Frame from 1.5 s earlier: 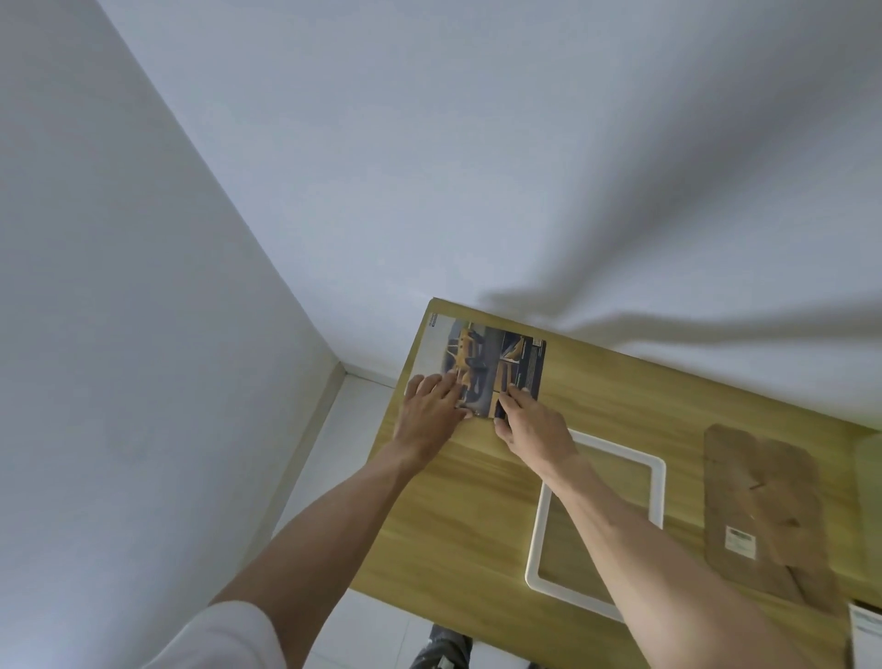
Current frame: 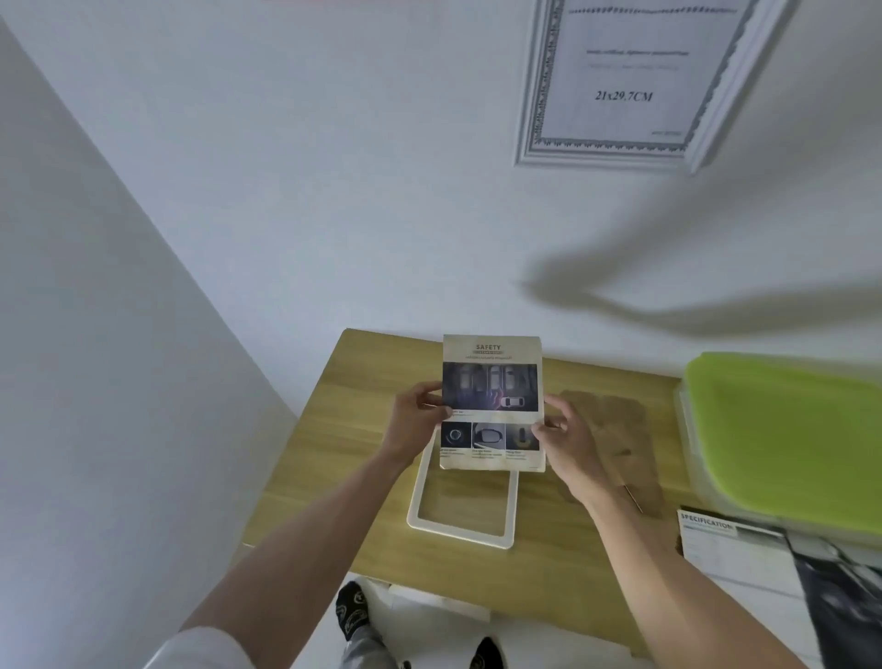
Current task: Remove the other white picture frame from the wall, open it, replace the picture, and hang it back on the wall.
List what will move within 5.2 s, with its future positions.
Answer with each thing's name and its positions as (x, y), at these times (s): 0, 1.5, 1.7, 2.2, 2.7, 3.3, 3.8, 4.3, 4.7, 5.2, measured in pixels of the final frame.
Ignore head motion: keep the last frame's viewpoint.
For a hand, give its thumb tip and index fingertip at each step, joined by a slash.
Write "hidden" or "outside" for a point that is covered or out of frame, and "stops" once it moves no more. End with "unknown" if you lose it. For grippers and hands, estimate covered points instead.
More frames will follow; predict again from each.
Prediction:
yellow truck picture: (492, 403) (465, 471) (465, 470) (469, 472) (469, 472) (469, 472) hidden hidden hidden hidden
brown backing board: (613, 448) (613, 448) (613, 448) (613, 448) (598, 453) (538, 435) (467, 459) (472, 473) stops
left hand: (447, 413)/(446, 388) (431, 468)/(432, 452) (433, 462)/(428, 437) (561, 465)/(546, 437) (574, 456)/(564, 456) (495, 447)/(492, 419) (409, 486)/(416, 453) (408, 501)/(425, 480) (419, 494)/(413, 494) (418, 502)/(425, 458)
right hand: (535, 423)/(540, 396) (502, 493)/(513, 458) (504, 487)/(518, 455) (618, 466)/(645, 439) (626, 456)/(642, 452) (563, 463)/(583, 445) (491, 501)/(515, 458) (497, 517)/(520, 472) (499, 514)/(516, 486) (501, 504)/(505, 454)

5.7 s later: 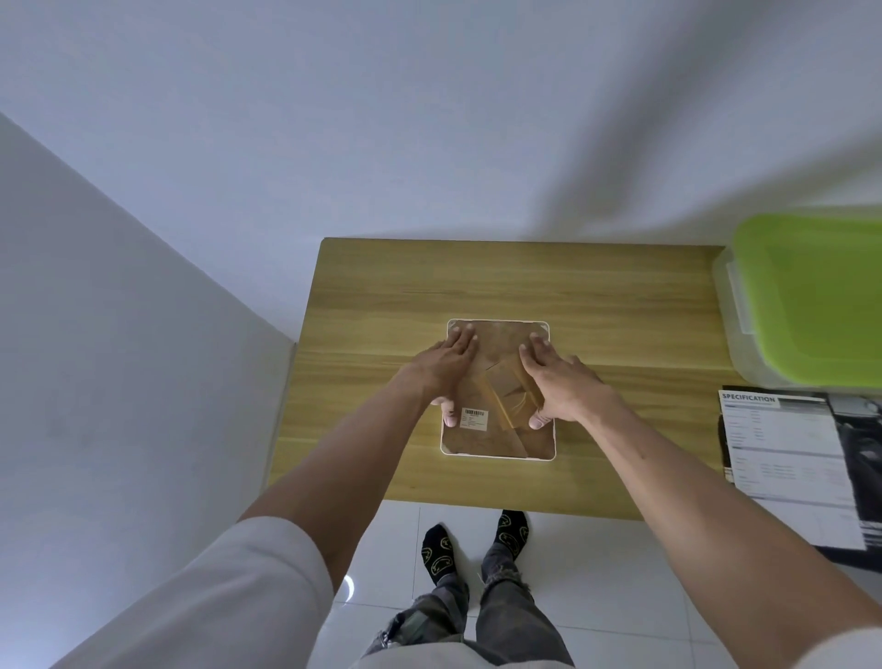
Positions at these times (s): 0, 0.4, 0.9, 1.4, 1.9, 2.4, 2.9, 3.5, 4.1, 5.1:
yellow truck picture: hidden hidden hidden hidden (629, 157) outside hidden hidden hidden hidden
small white picture frame: (498, 389) (498, 389) (499, 388) (534, 303) (620, 209) outside hidden hidden hidden hidden
brown backing board: (498, 389) (497, 389) (499, 389) (538, 305) hidden hidden hidden hidden hidden hidden
left hand: (450, 426)/(471, 329) (451, 425)/(469, 330) (461, 385)/(445, 349) (496, 307)/(508, 289) (651, 246)/(655, 210) outside unknown
right hand: (536, 427)/(527, 341) (533, 425)/(527, 341) (537, 396)/(556, 378) (595, 293)/(599, 280) (679, 125)/(689, 114) outside unknown

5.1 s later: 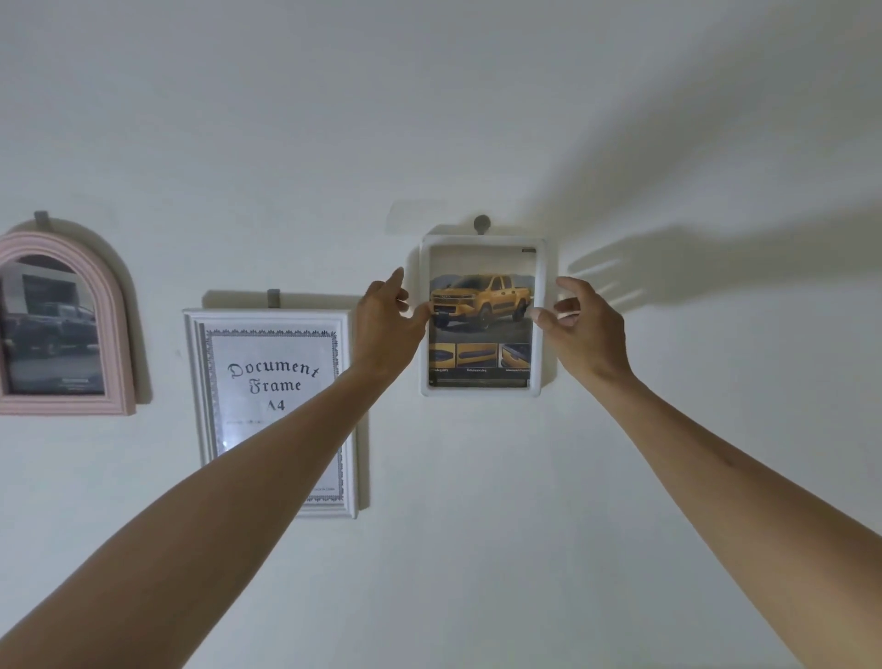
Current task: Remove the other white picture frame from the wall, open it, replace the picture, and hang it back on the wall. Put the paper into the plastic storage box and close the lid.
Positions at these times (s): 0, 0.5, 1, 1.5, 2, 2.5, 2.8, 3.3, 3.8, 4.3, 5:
left hand: (430, 301)/(400, 267) (456, 553)/(442, 518) outside outside outside outside outside outside outside outside outside
right hand: (534, 307)/(556, 282) (569, 548)/(591, 527) outside outside outside outside outside outside outside outside outside

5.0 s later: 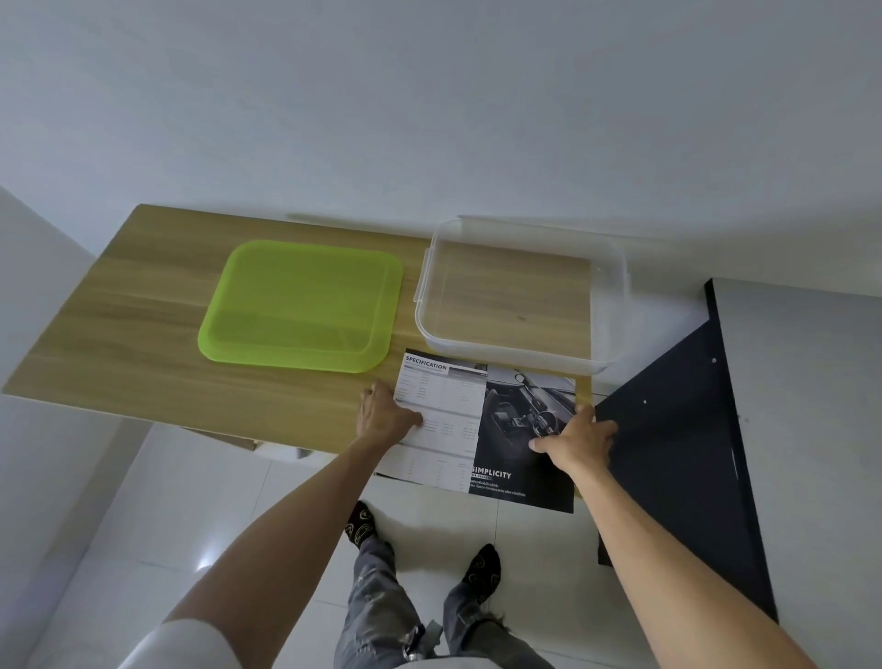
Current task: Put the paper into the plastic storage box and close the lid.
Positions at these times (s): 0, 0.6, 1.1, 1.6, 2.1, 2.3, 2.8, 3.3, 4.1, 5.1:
green plastic lid: (303, 305) (303, 305) (303, 305) (303, 305) (303, 305) (303, 305) (303, 305) (303, 305) (308, 310) (431, 280)
black and white brochure papers: (480, 429) (478, 439) (468, 413) (513, 309) (525, 283) (519, 302) stops
left hand: (422, 421)/(392, 400) (386, 445)/(388, 415) (366, 416)/(370, 381) (416, 309)/(422, 267) (450, 284)/(461, 257) (452, 303)/(452, 270) (466, 278)/(463, 255) (374, 262)/(352, 234) (234, 314)/(207, 308) (344, 282)/(333, 267)
right hand: (532, 448)/(580, 417) (551, 455)/(571, 425) (550, 448)/(577, 394) (594, 340)/(628, 293) (590, 299)/(607, 265) (584, 312)/(599, 282) (579, 298)/(588, 296) (455, 247)/(475, 229) (343, 317)/(395, 296) (499, 301)/(515, 284)

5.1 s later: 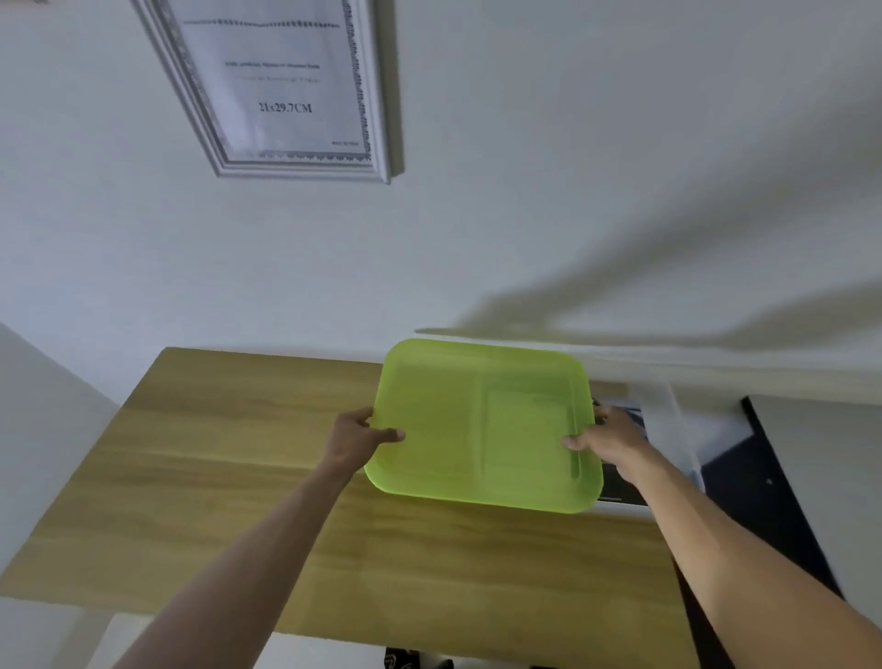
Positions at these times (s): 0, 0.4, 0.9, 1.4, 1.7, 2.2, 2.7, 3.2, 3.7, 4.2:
green plastic lid: (485, 425) (578, 432) (582, 431) (574, 435) (572, 433) (575, 437) (574, 441) (574, 435) stops
left hand: (404, 440)/(387, 419) (506, 438)/(484, 420) (518, 443)/(486, 430) (509, 458)/(478, 440) (499, 429)/(466, 420) (499, 433)/(477, 432) (497, 436)/(477, 448) (514, 423)/(479, 395) (519, 426)/(504, 392) (521, 422)/(503, 388)
right hand: (567, 452)/(576, 427) (665, 462)/(687, 438) (669, 450)/(690, 425) (667, 448)/(680, 420) (677, 447)/(679, 414) (681, 441)/(675, 417) (677, 450)/(674, 439) (643, 433)/(646, 400) (634, 428)/(632, 400) (631, 425)/(631, 398)

